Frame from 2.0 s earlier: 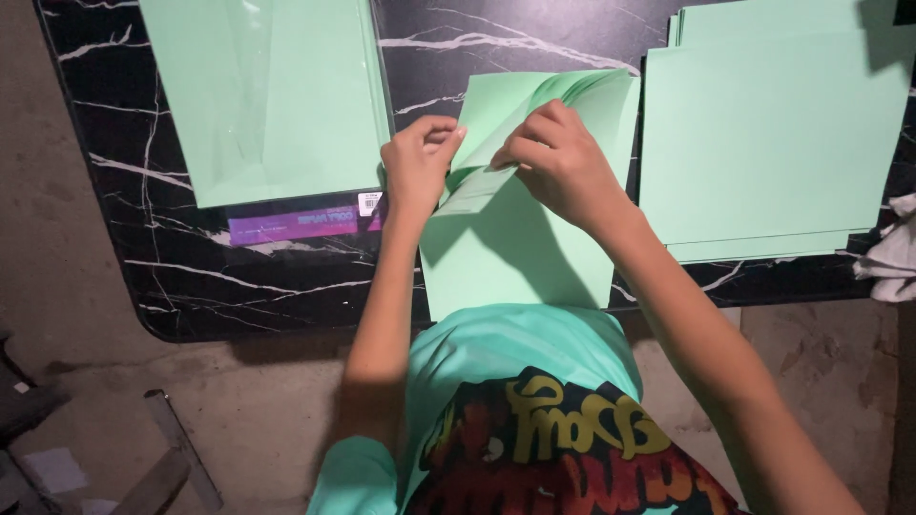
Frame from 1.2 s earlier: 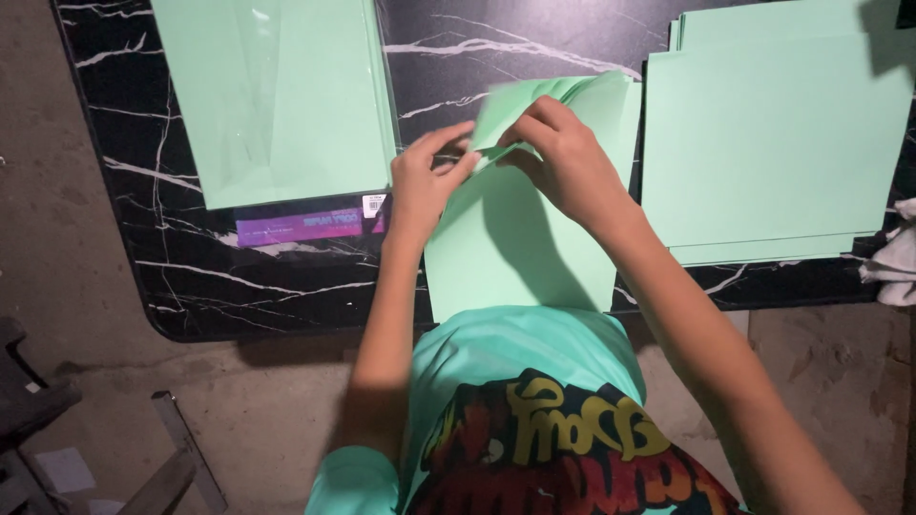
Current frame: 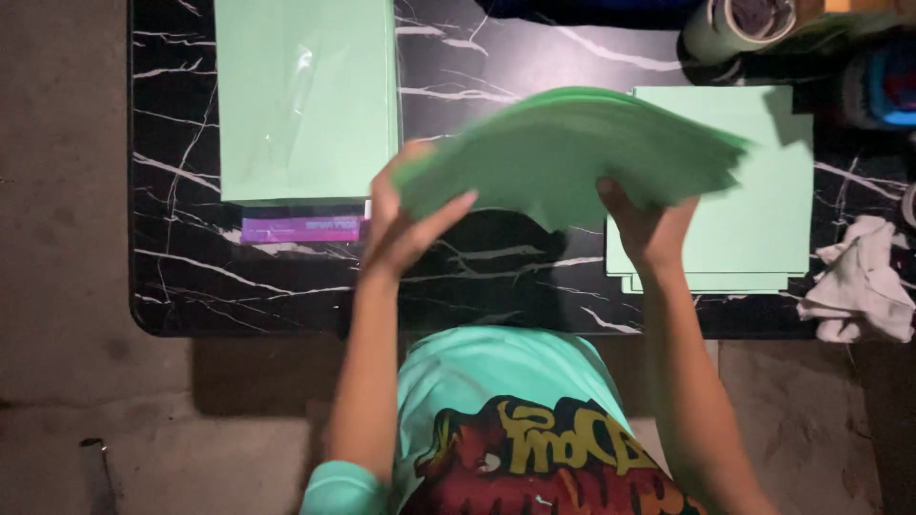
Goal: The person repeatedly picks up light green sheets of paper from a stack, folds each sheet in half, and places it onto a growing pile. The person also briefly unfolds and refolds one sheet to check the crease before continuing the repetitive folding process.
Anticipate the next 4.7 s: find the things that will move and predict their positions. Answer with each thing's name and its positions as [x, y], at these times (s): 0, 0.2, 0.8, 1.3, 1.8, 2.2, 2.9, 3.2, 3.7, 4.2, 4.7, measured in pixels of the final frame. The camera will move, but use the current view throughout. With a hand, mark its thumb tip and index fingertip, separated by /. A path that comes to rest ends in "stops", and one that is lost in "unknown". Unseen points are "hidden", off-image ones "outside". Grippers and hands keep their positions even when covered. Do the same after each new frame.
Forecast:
stack of light green paper: [558, 157] [573, 120] [562, 106] [575, 101] [571, 96] [564, 130] [572, 92] [575, 78] [583, 98] [591, 93] [595, 91]
left hand: [471, 194]/[458, 158] [489, 158]/[468, 120] [464, 111]/[446, 69] [470, 47]/outside [446, 57]/outside [485, 100]/[421, 25] [510, 81]/[496, 43] [495, 74]/[504, 45] [476, 75]/[505, 64] [533, 121]/[509, 72] [494, 127]/[489, 116]
right hand: [600, 182]/[619, 155] [601, 162]/[630, 132] [654, 139]/[677, 97] [738, 66]/[699, 79] [739, 56]/[695, 68] [727, 95]/[720, 49] [625, 93]/[641, 61] [662, 85]/[648, 65] [728, 79]/[657, 87] [630, 108]/[639, 80] [591, 127]/[595, 122]

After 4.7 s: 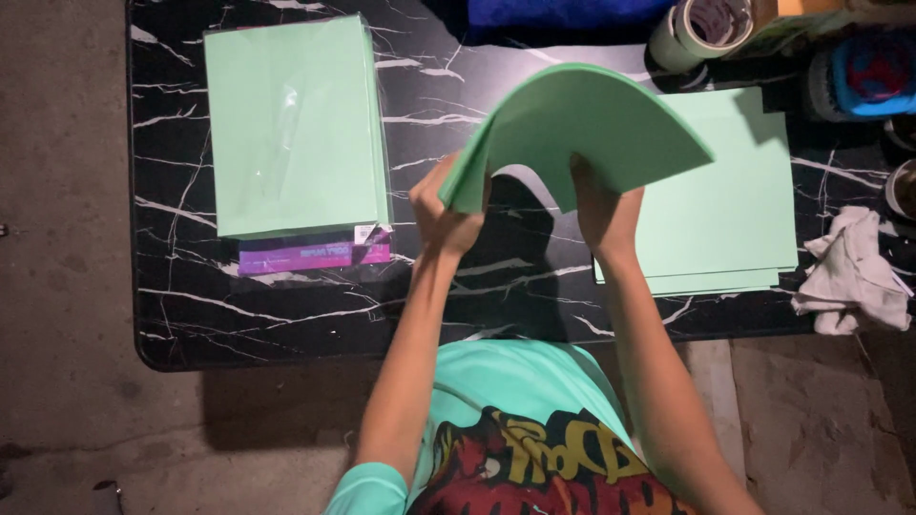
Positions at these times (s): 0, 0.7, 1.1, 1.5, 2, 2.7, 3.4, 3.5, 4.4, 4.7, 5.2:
stack of light green paper: [575, 126] [564, 143] [560, 146] [558, 147] [560, 162] [536, 141] [493, 171] [489, 187] [518, 178] [504, 197] [623, 168]
left hand: [485, 163]/[479, 153] [449, 154]/[469, 126] [425, 164]/[458, 131] [429, 153]/[466, 128] [476, 166]/[467, 141] [472, 176]/[464, 176] [463, 248]/[449, 234] [455, 251]/[443, 231] [467, 243]/[465, 235] [466, 247]/[461, 243] [547, 262]/[538, 259]
right hand: [576, 158]/[579, 153] [568, 176]/[571, 172] [561, 181]/[574, 168] [565, 186]/[573, 173] [557, 191]/[562, 182] [560, 178]/[559, 182] [546, 231]/[549, 231] [545, 238]/[543, 236] [562, 262]/[559, 252] [537, 253]/[540, 252] [673, 242]/[675, 234]

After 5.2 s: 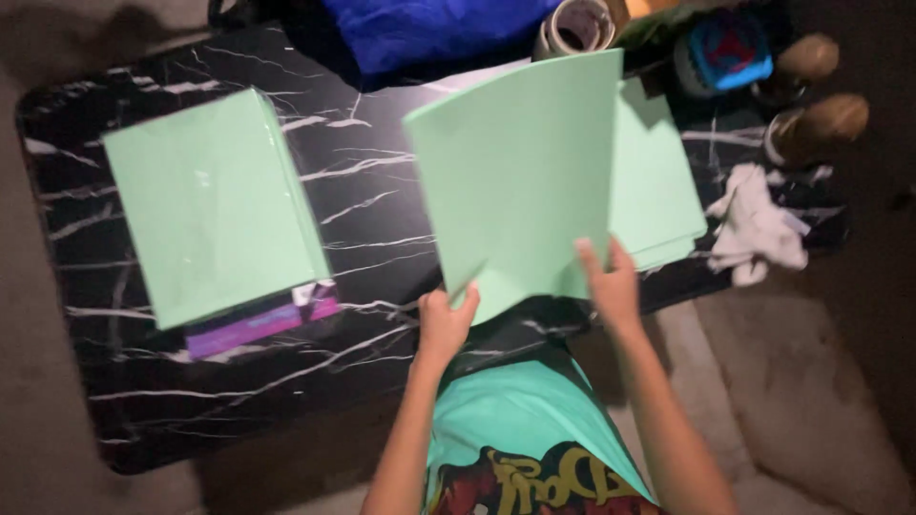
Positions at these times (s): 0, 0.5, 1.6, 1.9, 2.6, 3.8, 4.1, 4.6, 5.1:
stack of light green paper: [518, 186] [616, 185] [615, 189] [609, 188] [592, 189] [569, 186] stops
light green paper sheet: [209, 206] [209, 206] [209, 206] [209, 206] [209, 206] [209, 206] [209, 206] [209, 206] [179, 198]
left hand: [472, 285]/[465, 283] [574, 242]/[554, 234] [551, 243]/[532, 230] [551, 241]/[522, 228] [519, 199]/[479, 199] [264, 324]/[250, 314] [199, 328]/[195, 321] [212, 294]/[195, 266] [217, 306]/[186, 278]
right hand: [583, 243]/[587, 233] [691, 196]/[681, 185] [682, 208]/[685, 191] [675, 212]/[682, 189] [656, 167]/[664, 150] [590, 210]/[601, 182] [487, 249]/[489, 224] [410, 293]/[411, 273] [406, 292]/[404, 279]

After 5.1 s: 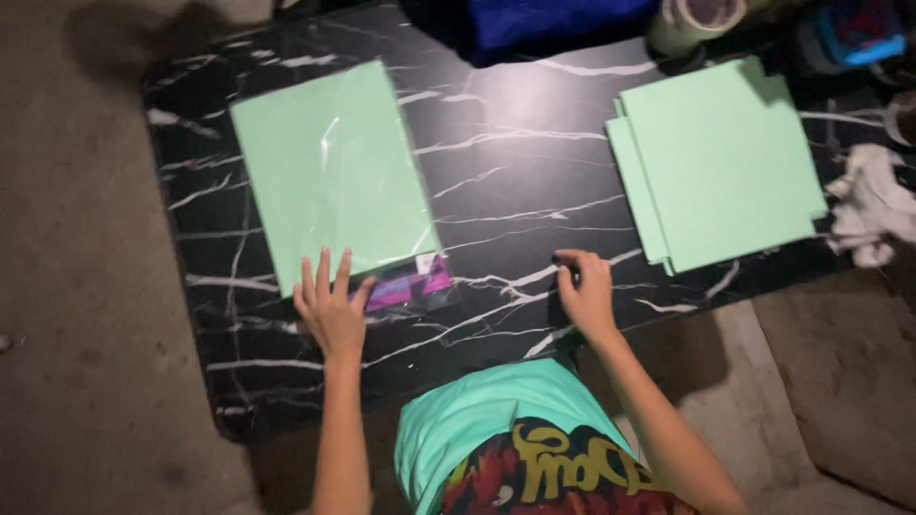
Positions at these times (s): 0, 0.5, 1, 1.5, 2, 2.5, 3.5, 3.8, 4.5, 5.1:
light green paper sheet: [334, 175] [335, 194] [385, 313] [494, 368] [519, 215] [543, 196] [552, 192] [547, 196] [496, 290] hidden
light green paper sheet: hidden hidden hidden [392, 164] [392, 164] [392, 164] [408, 202] [450, 338] [605, 241] [587, 241]
left hand: [372, 282]/[348, 253] [348, 285]/[351, 277] [381, 426]/[391, 404] [404, 404]/[419, 407] [496, 117]/[487, 92] [364, 297]/[362, 256] [355, 306]/[362, 289] [406, 414]/[422, 399] [515, 170]/[514, 157] [515, 155]/[514, 143]
right hand: [563, 268]/[561, 254] [563, 269]/[561, 254] [561, 269]/[558, 255] [538, 328]/[548, 246] [591, 251]/[586, 244] [611, 236]/[623, 232] [621, 234]/[627, 231] [618, 239]/[625, 235] [630, 252]/[627, 241] [604, 247]/[613, 235]

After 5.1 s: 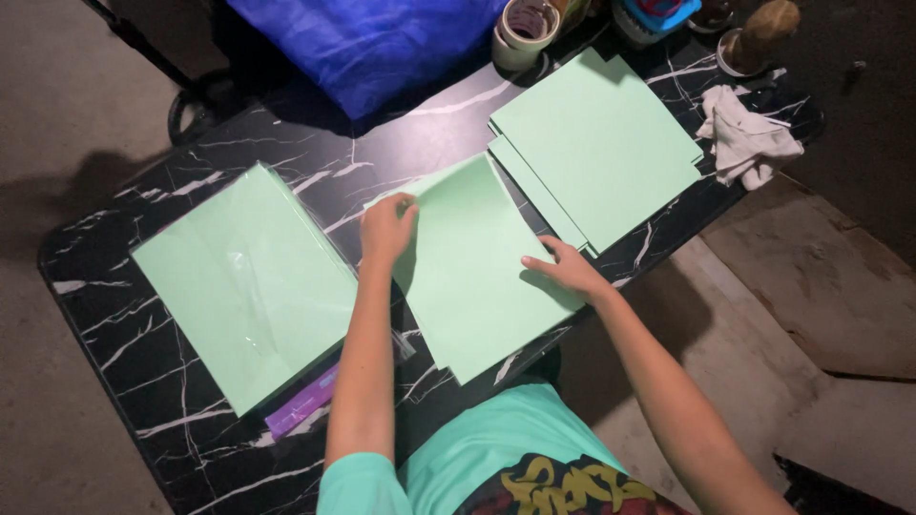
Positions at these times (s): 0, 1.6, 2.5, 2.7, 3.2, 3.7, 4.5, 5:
light green paper sheet: [490, 269] [461, 251] hidden hidden hidden hidden hidden hidden
light green paper sheet: [246, 286] [406, 475] [468, 286] [470, 272] [464, 266] [464, 265] [508, 232] hidden
light green paper sheet: hidden [242, 284] [242, 284] [242, 284] [241, 287] [317, 379] [460, 294] [463, 275]
left hand: [414, 209]/[410, 198] outside [414, 216]/[409, 210] [386, 241]/[371, 216] [294, 394]/[270, 374] [341, 483]/[337, 472] [406, 245]/[408, 236] [301, 349]/[292, 319]
right hand: [523, 261]/[531, 245] [527, 252]/[532, 258] [521, 269]/[525, 266] [524, 267]/[528, 267] [523, 259]/[528, 268] [522, 258]/[533, 269] [536, 252]/[537, 268] [517, 265]/[524, 266]

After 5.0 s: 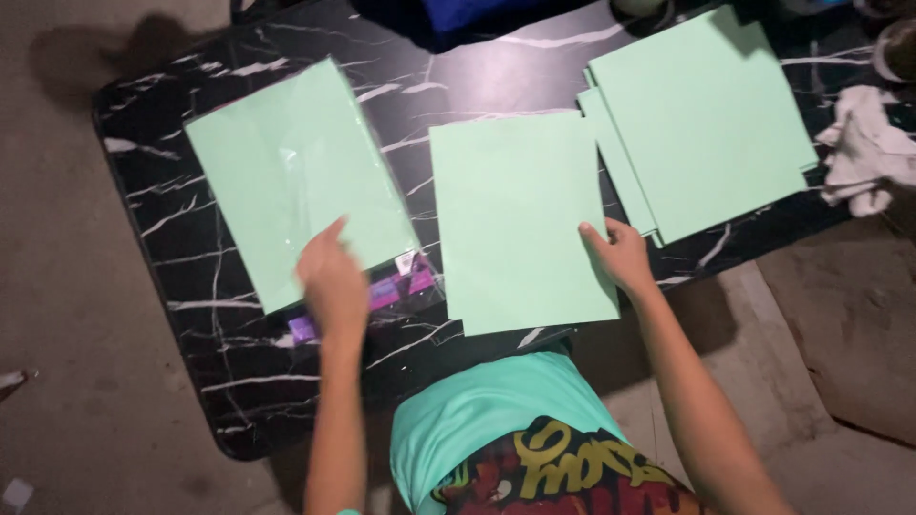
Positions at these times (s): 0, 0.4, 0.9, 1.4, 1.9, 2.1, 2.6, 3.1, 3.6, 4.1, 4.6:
light green paper sheet: [525, 226] [522, 223] [524, 219] [521, 190] hidden hidden hidden hidden hidden hidden hidden
light green paper sheet: [298, 183] [302, 180] [350, 250] [580, 379] [524, 238] [522, 218] [510, 205] [514, 209] [510, 207] hidden hidden
light green paper sheet: hidden hidden hidden [290, 180] [290, 180] [290, 180] [287, 183] [306, 211] [512, 400] [522, 233] [512, 220]
left hand: [347, 256]/[344, 224] [335, 293]/[318, 263] [367, 359]/[363, 351] [515, 315]/[522, 283] [473, 161]/[462, 141] [434, 168]/[414, 138] [339, 307]/[294, 271] [308, 321]/[306, 314] [445, 482]/[457, 457] [456, 163]/[451, 149] [290, 302]/[267, 279]
right hand: [581, 230]/[586, 233] [583, 228]/[587, 231] [583, 227]/[589, 234] [585, 221]/[586, 229] [583, 207]/[575, 212] [574, 213]/[578, 220] [574, 204]/[577, 222] [579, 206]/[580, 218] [577, 210]/[573, 221] [594, 192]/[584, 212] [566, 214]/[573, 230]

